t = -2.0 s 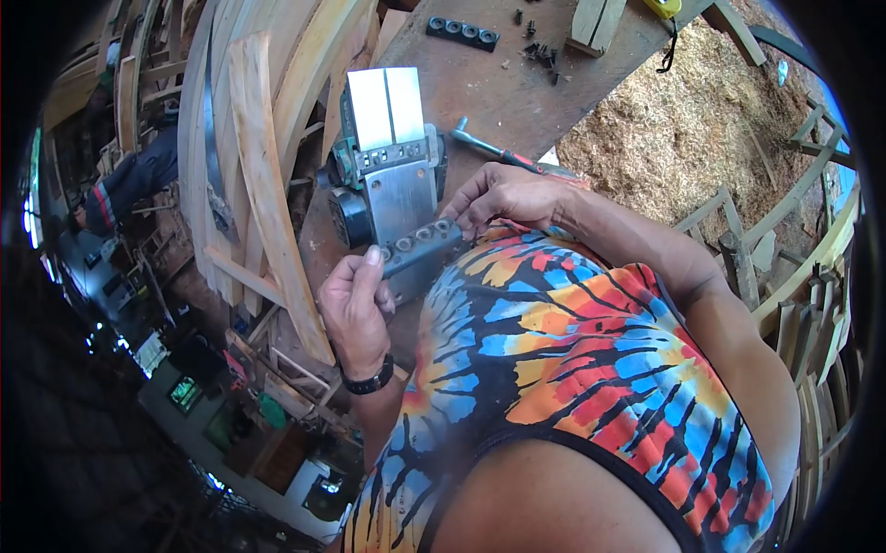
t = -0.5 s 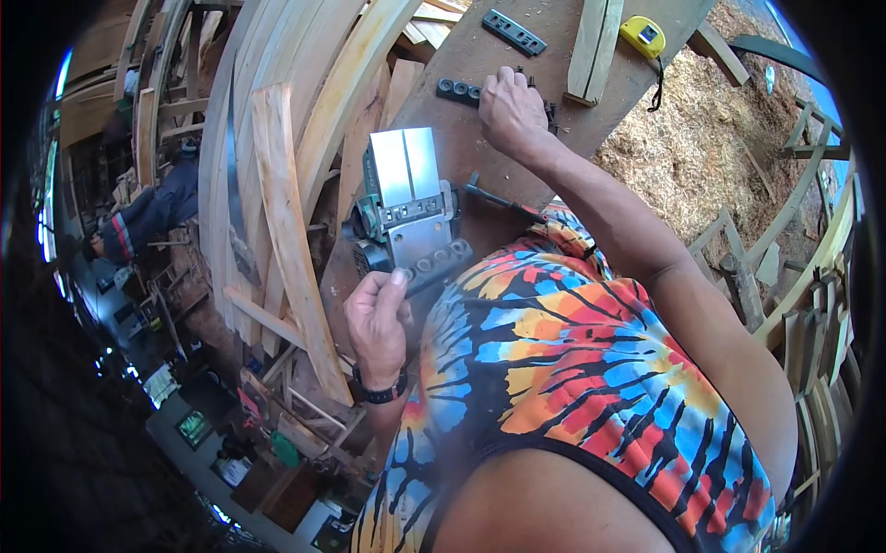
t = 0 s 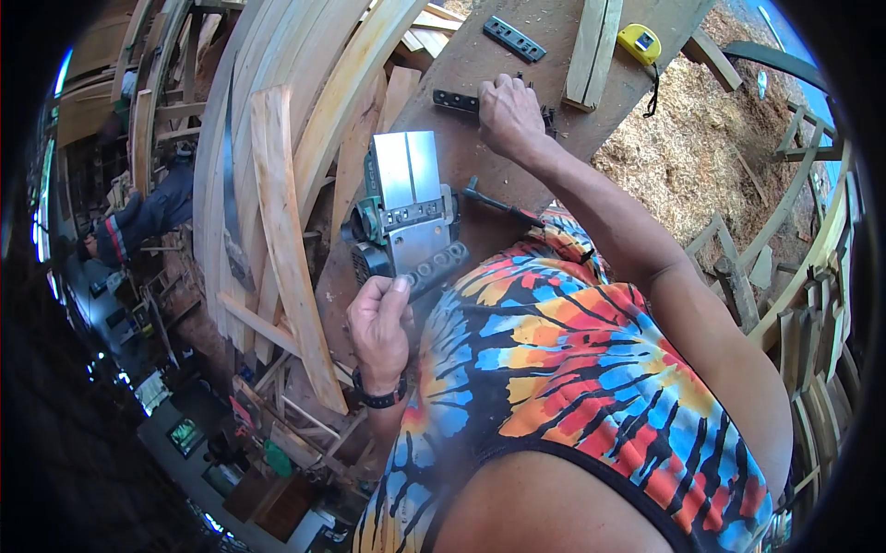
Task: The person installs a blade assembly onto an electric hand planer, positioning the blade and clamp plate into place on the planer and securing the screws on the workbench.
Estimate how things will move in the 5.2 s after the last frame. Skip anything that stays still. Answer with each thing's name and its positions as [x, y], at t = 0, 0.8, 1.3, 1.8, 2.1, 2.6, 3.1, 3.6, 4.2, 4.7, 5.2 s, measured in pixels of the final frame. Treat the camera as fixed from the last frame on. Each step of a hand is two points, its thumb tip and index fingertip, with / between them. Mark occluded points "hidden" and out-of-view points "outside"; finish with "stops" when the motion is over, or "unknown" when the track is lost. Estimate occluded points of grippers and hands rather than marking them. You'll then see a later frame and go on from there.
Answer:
dark four-hole blade clamp plate: [433, 267] [434, 266] [440, 266] [427, 240] [415, 211] stops
dark four-hole blade clamp plate: [465, 104] [449, 171] [471, 168] [493, 151] stops
left hand: [396, 279]/[407, 298] [399, 277]/[408, 298] [404, 276]/[413, 298] [400, 255]/[395, 270] [383, 223]/[379, 235] [390, 218]/[382, 214] [390, 221]/[385, 221] [386, 221]/[360, 212] [398, 213]/[348, 202] [402, 212]/[361, 200] [394, 212]/[358, 199]
right hand: [489, 111]/[491, 101] [483, 171]/[472, 170] [501, 169]/[492, 169] [475, 231]/[467, 213] [453, 200]/[446, 186] [450, 198]/[449, 189] [449, 203]/[448, 193] [443, 206]/[452, 193] stops

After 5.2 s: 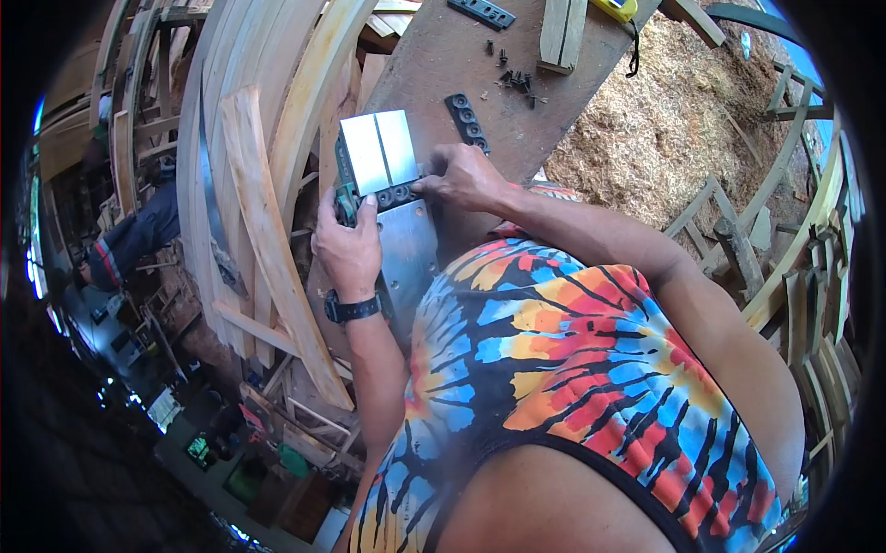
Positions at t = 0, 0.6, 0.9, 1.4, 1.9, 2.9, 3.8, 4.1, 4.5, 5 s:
small black screw: hidden hidden hidden [526, 93] [516, 117] [407, 183] [409, 180] [407, 182] hidden hidden
left hand: [365, 199]/[329, 191] [380, 197]/[331, 185] [381, 195]/[327, 184] [378, 193]/[326, 183] [374, 191]/[335, 178] [373, 192]/[332, 180] [378, 186]/[333, 174] [376, 186]/[333, 175] [380, 192]/[340, 180] [382, 201]/[337, 185]

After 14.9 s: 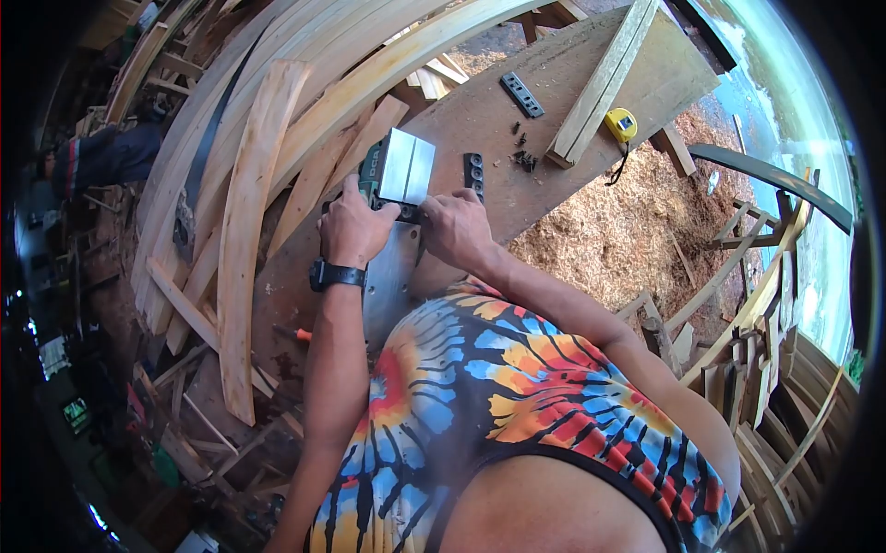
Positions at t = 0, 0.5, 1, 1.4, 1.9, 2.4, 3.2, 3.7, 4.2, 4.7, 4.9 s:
right hand: [428, 217]/[426, 213] [426, 216]/[425, 211] [425, 217]/[429, 215] [426, 218]/[428, 217] [425, 216]/[429, 215] [426, 210]/[432, 218] [429, 222]/[429, 222] [423, 216]/[425, 217] [427, 216]/[426, 215] [430, 203]/[432, 199] [484, 157]/[473, 152]

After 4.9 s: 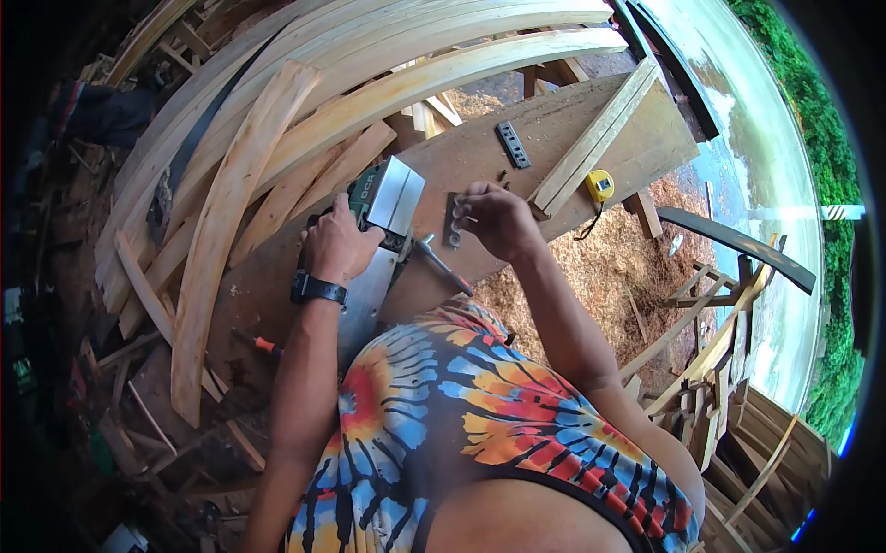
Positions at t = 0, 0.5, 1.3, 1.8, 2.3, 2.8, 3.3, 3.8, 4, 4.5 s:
dark four-hole blade clamp plate: [389, 241] [389, 240] [389, 240] [382, 236] [371, 236] hidden hidden hidden hidden hidden
small black screw: hidden hidden [507, 168] [462, 188] [374, 227] [367, 227] [364, 229] stops
left hand: [372, 231]/[343, 204] [375, 231]/[345, 198] [377, 231]/[347, 196] [362, 234]/[340, 190] [360, 233]/[344, 196] [359, 233]/[345, 194] [354, 229]/[342, 190] [344, 220]/[338, 185] [344, 223]/[337, 194] [332, 197]/[323, 189]
right hand: [473, 199]/[464, 192] [511, 200]/[501, 191] [513, 171]/[512, 165] [463, 192]/[462, 183] [380, 234]/[382, 222] [377, 236]/[375, 232] [371, 228]/[388, 231] stops

